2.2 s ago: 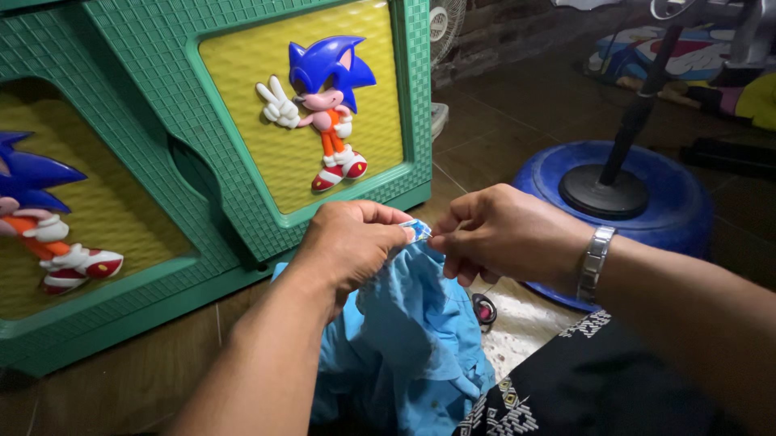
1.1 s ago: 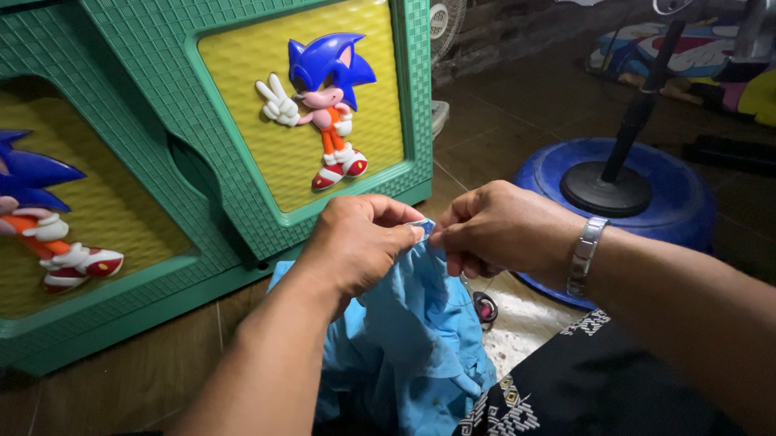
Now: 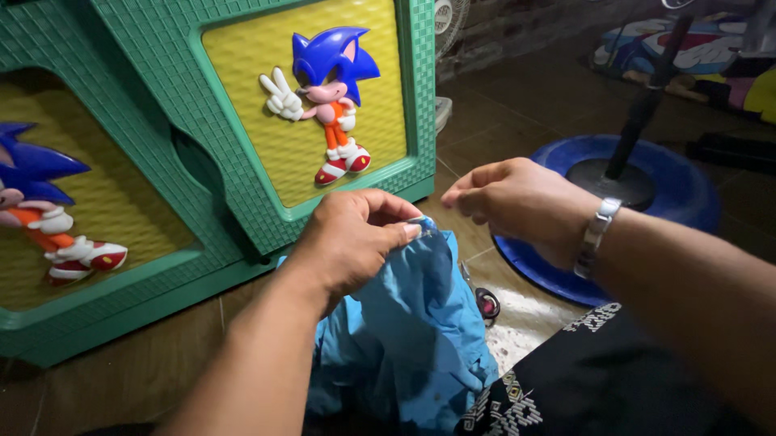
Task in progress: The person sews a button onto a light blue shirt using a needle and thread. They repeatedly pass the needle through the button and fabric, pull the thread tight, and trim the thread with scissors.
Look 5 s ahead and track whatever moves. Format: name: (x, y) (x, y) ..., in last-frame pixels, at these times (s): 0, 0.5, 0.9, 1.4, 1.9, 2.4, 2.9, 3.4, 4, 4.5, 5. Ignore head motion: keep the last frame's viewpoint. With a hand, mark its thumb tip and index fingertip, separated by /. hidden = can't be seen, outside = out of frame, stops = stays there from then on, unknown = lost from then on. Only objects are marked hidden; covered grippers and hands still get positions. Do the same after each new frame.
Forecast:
sewing needle with thread: (440, 206) (430, 212) (472, 187) (443, 233) (457, 240) (453, 237) hidden hidden hidden (460, 205) (435, 229)
small blue button: (428, 223) (433, 229) (427, 230) (424, 232) (419, 230) (424, 235) (424, 229) (421, 229) (426, 232) (422, 237) (426, 241)
left hand: (418, 229)/(422, 226) (424, 232)/(429, 231) (421, 233)/(423, 230) (417, 235)/(422, 232) (411, 232)/(416, 229) (414, 236)/(421, 233) (412, 229)/(420, 227) (410, 229)/(417, 226) (415, 231)/(423, 226) (414, 240)/(422, 236) (419, 245)/(425, 237)
right hand: (452, 204)/(450, 212) (438, 216)/(432, 216) (477, 177)/(474, 178) (447, 228)/(455, 238) (456, 241)/(478, 252) (451, 235)/(487, 253) (458, 239)/(490, 252) (447, 220)/(453, 242) (438, 222)/(494, 227) (455, 203)/(458, 217) (441, 220)/(435, 221)

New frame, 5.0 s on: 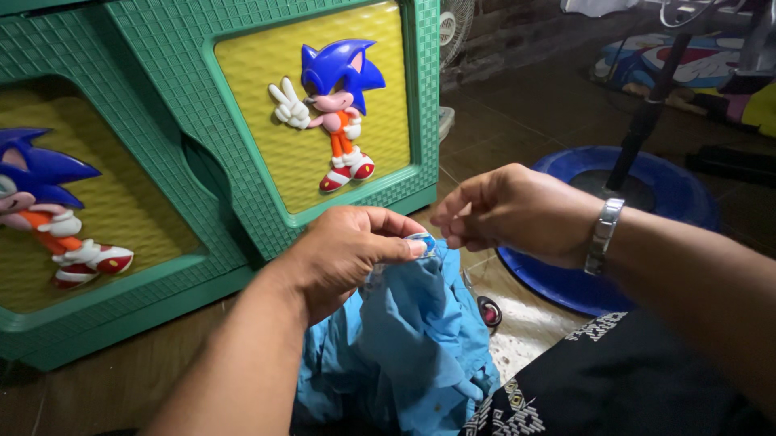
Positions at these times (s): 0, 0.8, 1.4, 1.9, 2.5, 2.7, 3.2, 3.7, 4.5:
right hand: (443, 223)/(437, 224) (438, 233)/(435, 240) (445, 244)/(440, 252) (440, 248)/(436, 257) (444, 252)/(438, 257) (442, 249)/(439, 255) (442, 248)/(439, 251) (440, 247)/(439, 250) (441, 244)/(439, 245)

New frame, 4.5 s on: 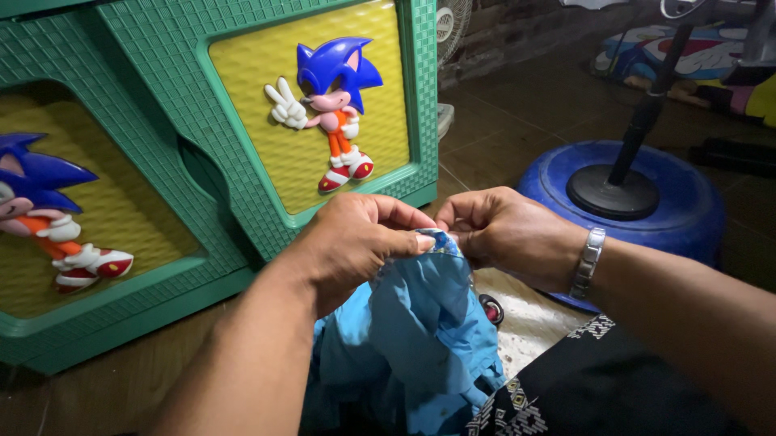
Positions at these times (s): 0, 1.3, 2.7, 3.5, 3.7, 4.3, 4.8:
sewing needle with thread: hidden (432, 213) (430, 235) (434, 249) (431, 247) (428, 243) (424, 239)
small blue button: (440, 239) (436, 230) (425, 227) (423, 228) (421, 226) (420, 220) (415, 218)
left hand: (432, 241)/(436, 235) (426, 234)/(425, 225) (417, 227)/(415, 223) (416, 227)/(411, 223) (419, 225)/(412, 221) (415, 223)/(408, 216) (411, 221)/(406, 215)
right hand: (443, 244)/(441, 244) (453, 226)/(434, 208) (435, 238)/(447, 251) (447, 249)/(445, 265) (444, 245)/(445, 263) (443, 239)/(443, 254) (424, 242)/(438, 260)

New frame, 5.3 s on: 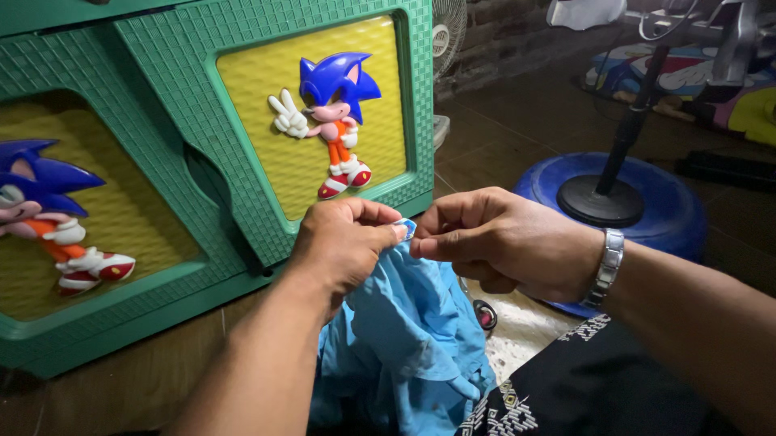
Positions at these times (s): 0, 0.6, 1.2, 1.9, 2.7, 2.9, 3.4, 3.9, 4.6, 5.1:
sewing needle with thread: (410, 241) (443, 234) (442, 226) (423, 232) (428, 240) (430, 239) (430, 238) (431, 233) (429, 221) (445, 219)
small blue button: (409, 225) (408, 222) (412, 225) (414, 226) (422, 235) (423, 234) (424, 233) (424, 236) stops
left hand: (406, 228)/(401, 221) (403, 225)/(400, 218) (407, 230)/(405, 221) (408, 230)/(408, 221) (416, 236)/(418, 229) (417, 235)/(420, 226) (413, 237)/(416, 228) (419, 238)/(423, 229) (416, 238)/(422, 234) (416, 238)/(421, 235)
right hand: (420, 241)/(429, 258) (460, 240)/(448, 237) (450, 222)/(447, 223) (431, 236)/(433, 247) (429, 242)/(438, 252) (427, 241)/(436, 251) (431, 241)/(435, 249) (435, 232)/(459, 222) (433, 217)/(432, 240) (457, 205)/(447, 206)

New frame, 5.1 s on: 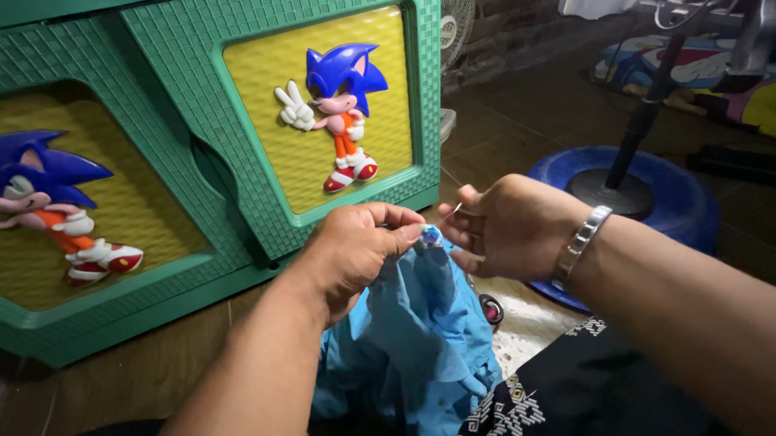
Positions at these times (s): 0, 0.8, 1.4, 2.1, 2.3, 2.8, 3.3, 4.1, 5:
sewing needle with thread: (452, 212) (462, 233) (451, 221) (455, 206) (456, 202) (459, 190) (454, 192) (443, 228) (440, 224)
left hand: (423, 230)/(427, 228) (413, 231)/(417, 225) (411, 230)/(420, 228) (420, 230)/(426, 234) (417, 229)/(426, 233) (428, 225)/(438, 229) (428, 224)/(436, 227) (425, 243)/(424, 227) (425, 212)/(431, 219)
right hand: (464, 197)/(455, 198) (456, 232)/(481, 247) (440, 224)/(494, 239) (442, 237)/(487, 260) (453, 208)/(483, 236) (464, 180)/(473, 195) (455, 187)/(466, 210) (447, 239)/(487, 218) (446, 228)/(485, 216)

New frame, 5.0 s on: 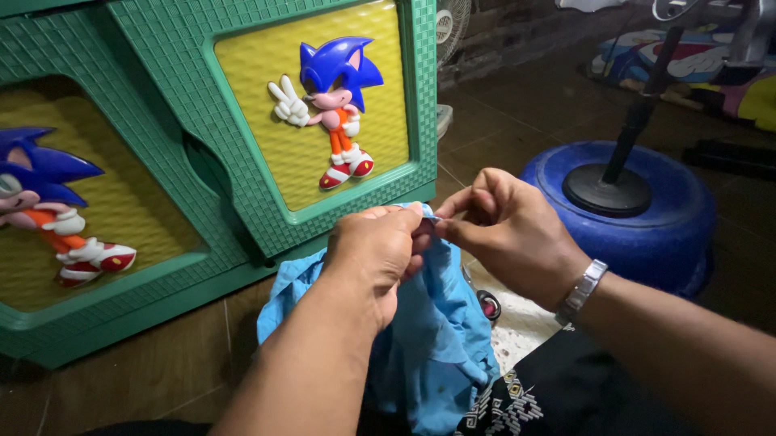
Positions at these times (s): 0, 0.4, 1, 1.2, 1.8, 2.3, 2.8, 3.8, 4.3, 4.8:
sewing needle with thread: (435, 219) (442, 214) (446, 183) (460, 190) (467, 189) (460, 180) (480, 190) (497, 167) (485, 172) (521, 176)
left hand: (421, 207)/(426, 214) (421, 194)/(424, 199) (422, 195)/(421, 197) (427, 196)/(424, 201) (422, 202)/(429, 209) (425, 209)/(428, 221) (437, 201)/(446, 212) (463, 206)/(456, 217) (439, 206)/(443, 221) (420, 203)/(424, 214)
right hand: (442, 223)/(482, 211) (449, 222)/(487, 215) (472, 183)/(505, 186) (472, 182)/(493, 186) (469, 187)/(498, 188) (473, 169)/(499, 181) (478, 190)/(478, 186) (501, 160)/(505, 168) (492, 171)/(504, 185) (526, 158)/(527, 177)

